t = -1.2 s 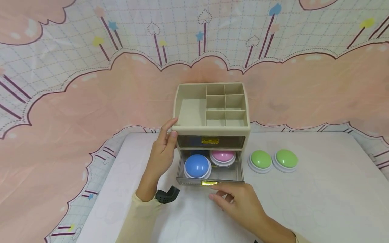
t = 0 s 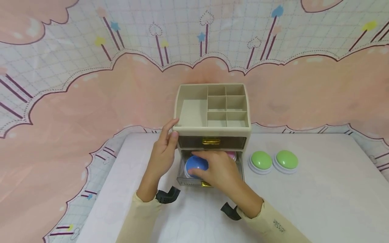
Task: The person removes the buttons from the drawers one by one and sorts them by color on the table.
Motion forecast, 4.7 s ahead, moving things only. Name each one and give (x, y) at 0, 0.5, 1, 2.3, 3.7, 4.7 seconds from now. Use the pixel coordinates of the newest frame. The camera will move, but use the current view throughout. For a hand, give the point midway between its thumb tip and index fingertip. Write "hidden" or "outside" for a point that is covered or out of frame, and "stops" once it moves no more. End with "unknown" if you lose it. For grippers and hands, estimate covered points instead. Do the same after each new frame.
blue dome button: (198, 167) (198, 168) (198, 167) (199, 164) (254, 166) (274, 182)
right hand: (186, 163) (187, 167) (189, 166) (192, 160) (251, 167) (268, 182)

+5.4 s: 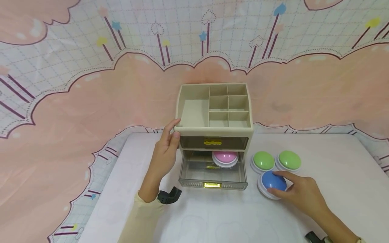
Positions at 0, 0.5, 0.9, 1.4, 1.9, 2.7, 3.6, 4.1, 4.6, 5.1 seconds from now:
pink dome button: (226, 158) (226, 158) (226, 158) (226, 158) (226, 158) (226, 158) (223, 158) (218, 167) stops
right hand: (266, 183) (265, 187) (265, 187) (266, 187) (262, 181) (232, 167) (213, 160) (214, 165) stops

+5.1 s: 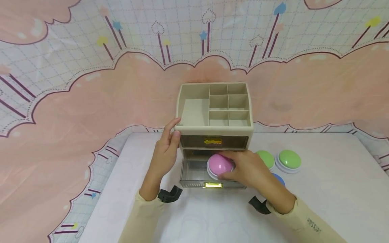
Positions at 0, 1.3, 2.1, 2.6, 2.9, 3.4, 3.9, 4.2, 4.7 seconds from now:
pink dome button: (220, 166) (227, 165) (274, 181) (286, 206) (287, 216) (286, 216) stops
right hand: (213, 166) (222, 163) (270, 181) (279, 204) (279, 213) (277, 217) stops

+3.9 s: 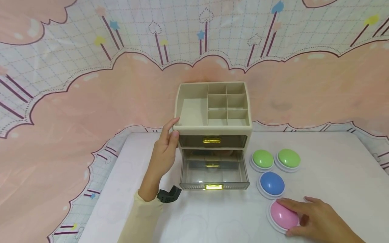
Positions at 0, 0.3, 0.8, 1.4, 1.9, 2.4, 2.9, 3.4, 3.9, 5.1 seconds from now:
translucent drawer with gold handle: (214, 175) (214, 175) (214, 175) (214, 175) (214, 175) (213, 174) (211, 166) (211, 161) (211, 160) (212, 155)
right hand: (277, 217) (276, 217) (276, 218) (257, 191) (228, 184) (225, 181) (224, 169) (220, 160) (210, 167) (208, 157)

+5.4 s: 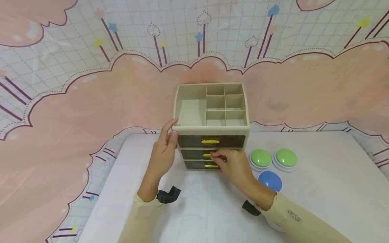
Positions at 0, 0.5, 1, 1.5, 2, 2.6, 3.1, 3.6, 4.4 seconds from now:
translucent drawer with gold handle: (211, 165) (211, 165) (211, 165) (210, 165) (211, 165) (211, 165) (212, 171) (213, 180) (213, 184)
right hand: (207, 157) (206, 171) (206, 168) (206, 167) (206, 167) (205, 167) (206, 177) (208, 192) (207, 204)

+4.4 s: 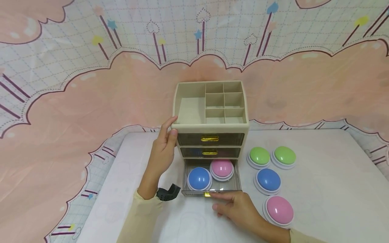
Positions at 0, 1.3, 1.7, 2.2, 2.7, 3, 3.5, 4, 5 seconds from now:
blue dome button: (199, 179) (197, 179) (198, 178) (198, 177) (197, 175) (197, 173) (203, 172) (215, 175) (293, 169)
right hand: (207, 201) (193, 178) (192, 179) (192, 179) (190, 178) (191, 174) (196, 173) (208, 178) (288, 169)

